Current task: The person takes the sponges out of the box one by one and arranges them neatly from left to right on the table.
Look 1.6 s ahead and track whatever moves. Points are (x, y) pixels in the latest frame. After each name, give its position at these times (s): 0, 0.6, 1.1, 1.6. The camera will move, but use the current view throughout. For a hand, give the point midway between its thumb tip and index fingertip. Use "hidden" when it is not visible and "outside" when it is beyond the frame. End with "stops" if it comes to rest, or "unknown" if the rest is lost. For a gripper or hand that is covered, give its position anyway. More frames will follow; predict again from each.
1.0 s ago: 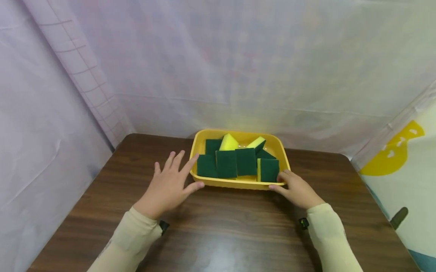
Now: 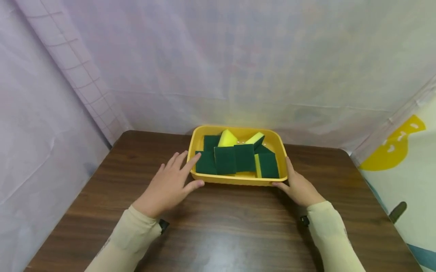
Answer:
left hand: (200, 167) (204, 162) (210, 156) (211, 162)

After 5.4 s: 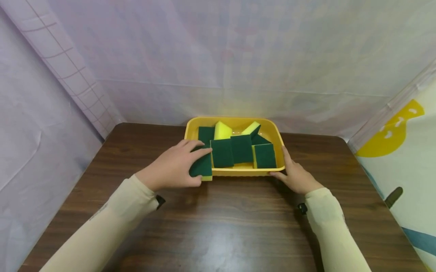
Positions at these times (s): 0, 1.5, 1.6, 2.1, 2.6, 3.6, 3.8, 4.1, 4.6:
green and yellow sponge: (200, 164) (205, 189) (205, 191) (206, 199) (204, 201) (202, 201) (203, 199) (203, 197) (203, 192)
left hand: (205, 162) (211, 189) (211, 190) (213, 199) (210, 201) (208, 202) (208, 201) (208, 199) (208, 195)

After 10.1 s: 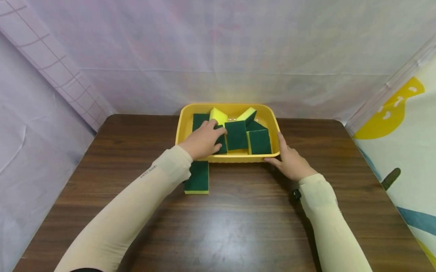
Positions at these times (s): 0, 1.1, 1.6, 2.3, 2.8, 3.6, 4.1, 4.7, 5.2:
green and yellow sponge: (217, 140) (219, 127) (224, 135) (236, 166) (237, 189) (231, 194) (229, 196) (227, 193) (221, 181)
left hand: (223, 140) (225, 134) (230, 141) (244, 173) (243, 196) (235, 199) (238, 205) (239, 223) (234, 207)

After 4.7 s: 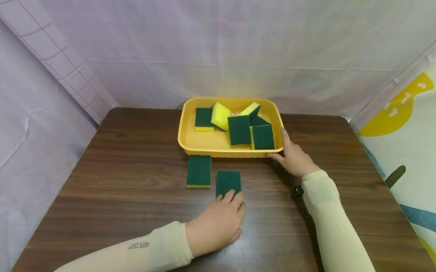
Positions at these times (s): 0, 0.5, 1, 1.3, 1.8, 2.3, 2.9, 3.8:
green and yellow sponge: (229, 188) (223, 177) (222, 170) stops
left hand: (241, 218) (236, 203) (235, 195) (235, 194) (235, 194) (238, 179) (239, 132) (245, 130)

